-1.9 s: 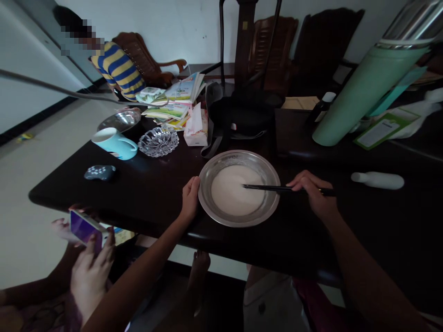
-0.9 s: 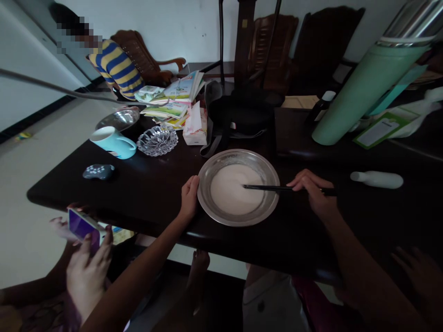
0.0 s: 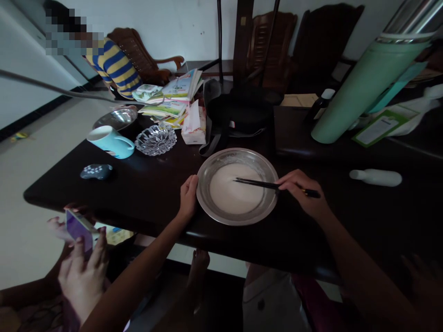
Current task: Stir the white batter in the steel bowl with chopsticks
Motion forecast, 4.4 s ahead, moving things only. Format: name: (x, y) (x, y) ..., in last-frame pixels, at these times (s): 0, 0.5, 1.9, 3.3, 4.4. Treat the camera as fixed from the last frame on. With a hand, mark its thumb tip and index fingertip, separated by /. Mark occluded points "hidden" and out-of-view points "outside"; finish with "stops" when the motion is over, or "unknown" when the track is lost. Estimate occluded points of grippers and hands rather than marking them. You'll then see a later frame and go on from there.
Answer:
pair of black chopsticks: (277, 186) (285, 196) (277, 188) (286, 183) (285, 193)
right hand: (290, 184)/(284, 193) (293, 185)/(286, 198) (292, 179)/(285, 191) (294, 174)/(286, 187) (292, 182)/(286, 194)

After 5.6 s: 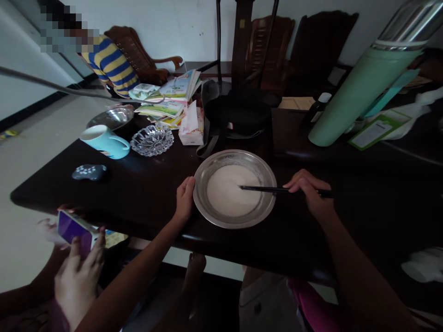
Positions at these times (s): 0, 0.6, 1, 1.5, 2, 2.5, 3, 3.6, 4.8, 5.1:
pair of black chopsticks: (286, 190) (281, 188) (290, 192) (271, 191) (289, 194) (272, 191) (287, 195) (290, 191) (276, 189) (273, 189)

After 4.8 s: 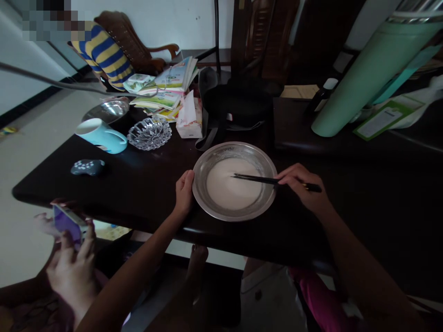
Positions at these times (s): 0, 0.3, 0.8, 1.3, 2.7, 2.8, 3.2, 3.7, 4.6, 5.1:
pair of black chopsticks: (278, 182) (275, 182) (289, 187) (277, 180) (289, 182) (278, 187) (275, 182) (286, 187) (290, 184) (272, 184)

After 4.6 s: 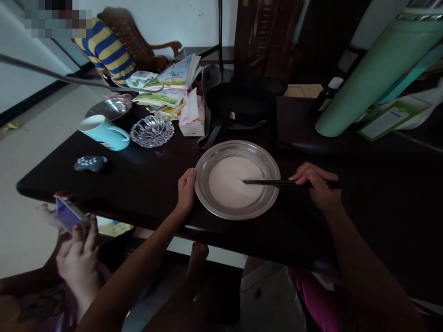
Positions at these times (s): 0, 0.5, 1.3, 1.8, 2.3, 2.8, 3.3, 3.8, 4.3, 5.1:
pair of black chopsticks: (292, 183) (274, 183) (291, 184) (273, 183) (291, 183) (273, 184) (291, 183) (271, 183) (291, 181) (276, 189)
right hand: (299, 173)/(290, 187) (289, 178)/(283, 187) (298, 173)/(289, 186) (288, 178)/(283, 187) (297, 172)/(288, 185) (288, 178)/(283, 187) (297, 172)/(289, 185) (286, 179)/(281, 186) (300, 172)/(290, 187) (288, 180)/(282, 190)

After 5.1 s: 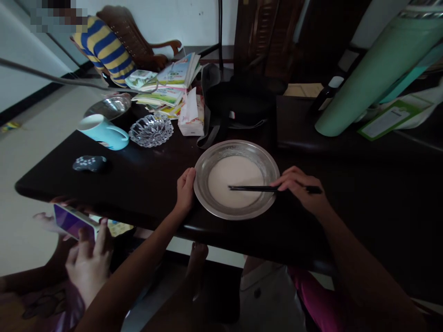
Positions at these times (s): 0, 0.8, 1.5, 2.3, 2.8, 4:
pair of black chopsticks: (276, 189) (279, 179) (285, 180) (284, 187) (282, 180) (273, 186)

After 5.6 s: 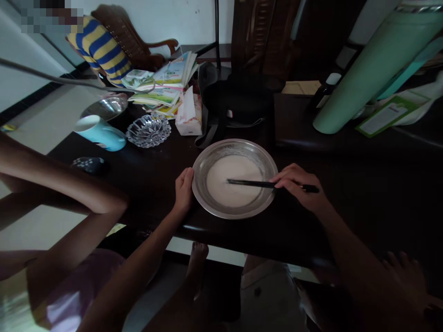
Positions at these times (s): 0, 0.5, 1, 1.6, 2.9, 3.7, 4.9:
pair of black chopsticks: (273, 184) (289, 186) (276, 179) (271, 185) (273, 183) (287, 182) (282, 178)

